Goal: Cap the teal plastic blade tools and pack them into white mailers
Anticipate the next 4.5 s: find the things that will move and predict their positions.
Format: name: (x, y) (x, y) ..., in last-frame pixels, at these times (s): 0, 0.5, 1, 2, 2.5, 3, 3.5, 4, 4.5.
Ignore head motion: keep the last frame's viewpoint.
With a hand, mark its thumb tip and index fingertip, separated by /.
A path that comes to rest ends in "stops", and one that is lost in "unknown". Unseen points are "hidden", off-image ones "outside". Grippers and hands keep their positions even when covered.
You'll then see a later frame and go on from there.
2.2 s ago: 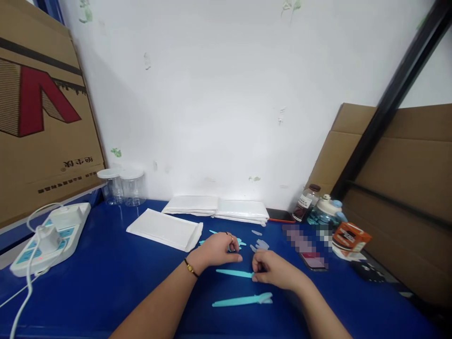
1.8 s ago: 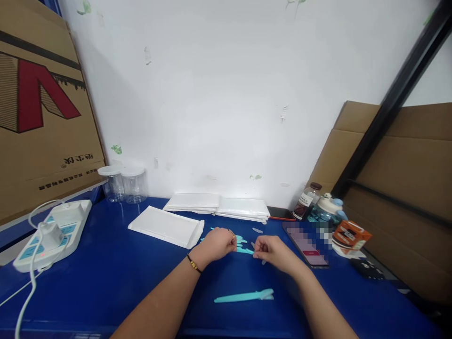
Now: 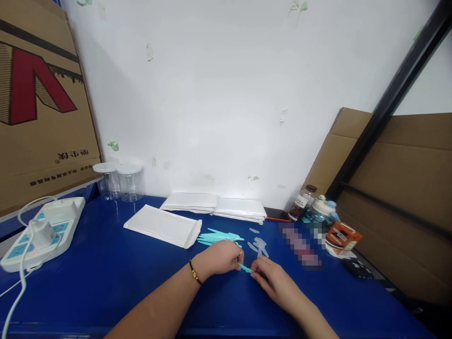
left hand: (240, 270)/(240, 268) (226, 226)/(225, 233) (227, 224)/(226, 233) (220, 237)/(219, 235) (220, 232)/(221, 235) (225, 227)/(225, 231) (227, 227)/(227, 231) (220, 236)/(219, 237) (221, 229)/(220, 231)
right hand: (256, 271)/(254, 276) (261, 242)/(262, 245) (251, 220)/(247, 219) (252, 222)/(249, 223) (256, 232)/(255, 232) (251, 220)/(249, 221) (245, 225)/(243, 225) (261, 228)/(261, 229) (254, 231)/(253, 232)

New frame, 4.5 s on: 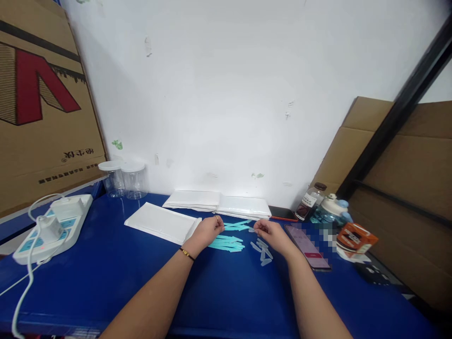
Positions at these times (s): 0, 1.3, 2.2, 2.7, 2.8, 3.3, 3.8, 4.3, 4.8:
clear plastic blade cap: hidden (259, 240) (247, 226) (246, 227) (247, 226) (248, 226) (241, 231) hidden hidden
left hand: (223, 228)/(222, 229) (222, 238)/(221, 239) (226, 230)/(226, 233) (229, 230)/(226, 233) (228, 229)/(227, 232) (227, 229)/(226, 231) (230, 230)/(230, 230) (222, 237)/(222, 239) (225, 232)/(224, 232)
right hand: (257, 230)/(256, 231) (261, 243)/(264, 244) (248, 228)/(246, 226) (244, 227)/(243, 230) (246, 226)/(244, 229) (246, 225)/(245, 228) (242, 229)/(242, 233) (255, 243)/(258, 241) (247, 237)/(247, 238)

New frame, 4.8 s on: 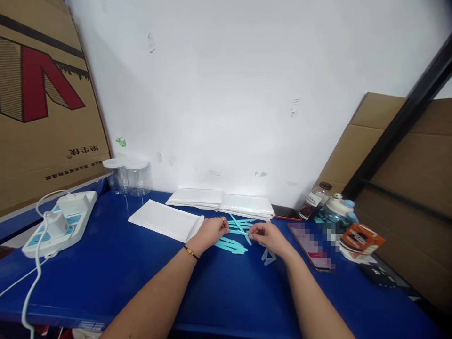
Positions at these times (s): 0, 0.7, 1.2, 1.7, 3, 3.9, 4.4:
left hand: (228, 230)/(227, 230) (225, 240)/(224, 238) (229, 233)/(227, 233) (229, 233)/(227, 232) (230, 230)/(228, 231) (231, 234)/(230, 228) (226, 242)/(227, 241)
right hand: (250, 235)/(250, 236) (265, 245)/(267, 245) (251, 236)/(253, 237) (251, 235)/(253, 236) (257, 230)/(254, 227) (249, 225)/(248, 225) (263, 255)/(262, 252)

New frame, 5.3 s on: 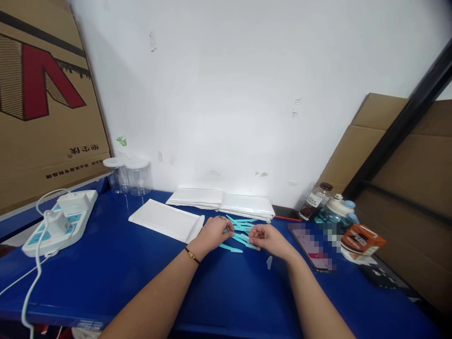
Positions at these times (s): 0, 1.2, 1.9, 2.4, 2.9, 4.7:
bunch of teal blade tools: (242, 230) (242, 230) (233, 227) (231, 229) (232, 234) (240, 251)
left hand: (232, 235)/(232, 232) (231, 243)/(230, 241) (227, 224)/(226, 216) (224, 212)/(220, 204) (246, 223)/(242, 213) unknown
right hand: (248, 240)/(250, 240) (247, 247)/(248, 247) (234, 237)/(235, 224) (246, 239)/(241, 233) (231, 231)/(228, 217) (233, 261)/(220, 249)

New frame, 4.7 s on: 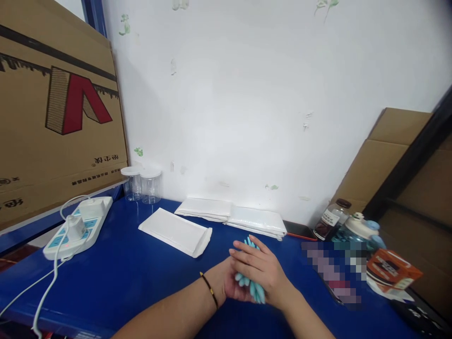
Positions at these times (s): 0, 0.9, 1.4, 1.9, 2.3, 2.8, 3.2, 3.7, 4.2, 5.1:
white bubble mailer: (175, 233) (173, 233) (218, 242) (224, 252) (230, 263) (228, 253) (227, 292) (217, 300) (223, 295) (257, 217)
bunch of teal blade tools: (251, 272) (289, 245) (293, 229) (311, 263) (280, 264) hidden hidden hidden hidden hidden
right hand: (243, 281)/(229, 267) (276, 230)/(279, 229) (302, 206)/(297, 219) (302, 264)/(288, 254) (257, 270)/(252, 260) (255, 271)/(248, 242) (262, 326)/(258, 331) outside outside/(232, 325) (229, 218)/(227, 207)

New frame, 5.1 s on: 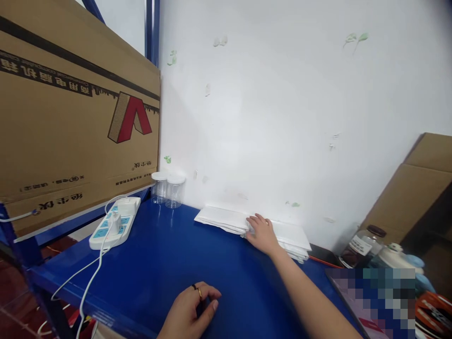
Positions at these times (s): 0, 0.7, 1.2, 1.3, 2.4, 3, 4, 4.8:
white bubble mailer: (222, 218) (211, 263) (258, 222) (254, 220) (223, 241) (254, 224) (184, 236) (184, 236)
bunch of teal blade tools: hidden hidden (276, 284) (278, 280) (265, 275) (268, 278) (268, 274) (266, 297)
left hand: (216, 302)/(221, 299) (211, 257)/(226, 238) (289, 231)/(273, 214) (284, 226)/(268, 210) (208, 227)/(218, 219) (268, 224)/(265, 214) (275, 289)/(271, 262) (261, 272)/(260, 272)
right hand: (250, 231)/(248, 219) (249, 268)/(242, 265) (272, 253)/(266, 256) (271, 251)/(268, 258) (281, 257)/(281, 263) (279, 247)/(272, 258) (277, 287)/(270, 264) (282, 262)/(277, 266)

